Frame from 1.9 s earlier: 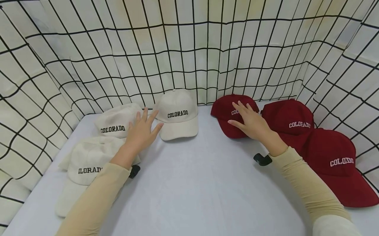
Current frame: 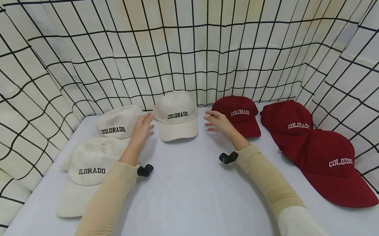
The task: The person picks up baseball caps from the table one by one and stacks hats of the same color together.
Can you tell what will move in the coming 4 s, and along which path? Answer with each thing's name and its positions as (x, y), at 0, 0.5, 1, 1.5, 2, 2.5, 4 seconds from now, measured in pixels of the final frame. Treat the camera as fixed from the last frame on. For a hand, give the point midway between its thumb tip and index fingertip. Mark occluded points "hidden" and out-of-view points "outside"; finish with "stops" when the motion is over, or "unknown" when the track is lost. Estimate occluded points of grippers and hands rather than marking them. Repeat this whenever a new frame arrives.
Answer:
left hand: (144, 113) (144, 120) (149, 127) (152, 130) (153, 131) (153, 129) (151, 126)
right hand: (199, 114) (194, 119) (191, 122) (190, 124) (188, 126) (188, 124) (189, 122)

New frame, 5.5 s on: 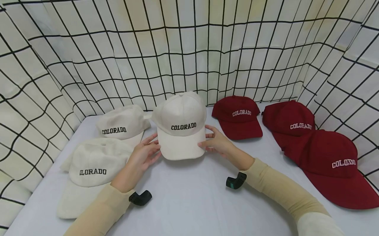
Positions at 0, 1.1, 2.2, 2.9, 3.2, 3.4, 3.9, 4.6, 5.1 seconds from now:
white Colorado baseball cap: (181, 127) (182, 138) (182, 150) (183, 158) (183, 163) stops
left hand: (152, 139) (153, 142) (152, 153) (152, 158) (153, 163) (153, 166) (153, 168) (151, 169) (149, 166)
right hand: (195, 133) (196, 145) (200, 150) (201, 156) (202, 159) (202, 161) (203, 162) (205, 162) (207, 163)

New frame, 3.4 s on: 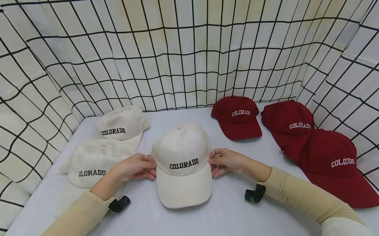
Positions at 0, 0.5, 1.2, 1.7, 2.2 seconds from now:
left hand: (152, 167) (152, 169) (151, 169) (148, 166) (141, 151)
right hand: (201, 161) (202, 163) (204, 162) (206, 163) (193, 172)

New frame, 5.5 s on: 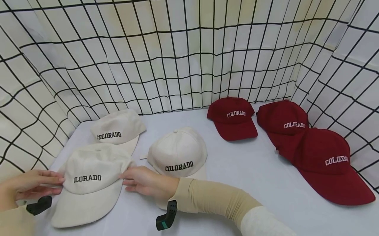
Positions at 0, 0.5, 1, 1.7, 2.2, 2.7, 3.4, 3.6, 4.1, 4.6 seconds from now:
white Colorado baseball cap: (91, 183) (90, 184) (90, 182) (90, 173) (97, 163) (106, 145) (126, 128) (130, 126) (142, 119) (151, 118)
right hand: (114, 174) (112, 175) (110, 172) (115, 161) (123, 150) (135, 136) (151, 126) (156, 124) (166, 117) (176, 116)

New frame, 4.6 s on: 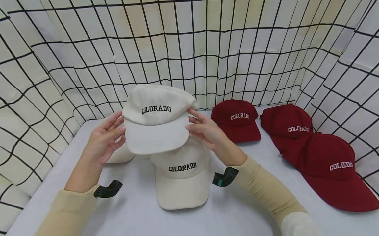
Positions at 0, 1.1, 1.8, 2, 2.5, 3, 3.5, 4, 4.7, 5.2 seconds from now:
white Colorado baseball cap: (157, 118) (173, 121) (177, 125) (179, 126) (182, 129) (183, 132) (184, 136) (184, 142) (184, 149) (184, 152)
left hand: (118, 119) (135, 126) (141, 131) (143, 132) (146, 135) (148, 137) (148, 141) (148, 146) (149, 152) (148, 152)
right hand: (181, 116) (192, 120) (198, 124) (199, 125) (201, 130) (203, 134) (204, 138) (204, 145) (204, 150) (203, 156)

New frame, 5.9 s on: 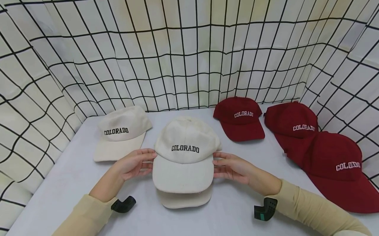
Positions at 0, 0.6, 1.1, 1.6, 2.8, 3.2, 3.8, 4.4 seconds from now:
white Colorado baseball cap: (185, 155) (185, 158) (186, 160) (185, 163) stops
left hand: (151, 155) (151, 162) (153, 165) (151, 166) (152, 166) (152, 168) stops
right hand: (204, 159) (204, 159) (204, 159) (204, 166) stops

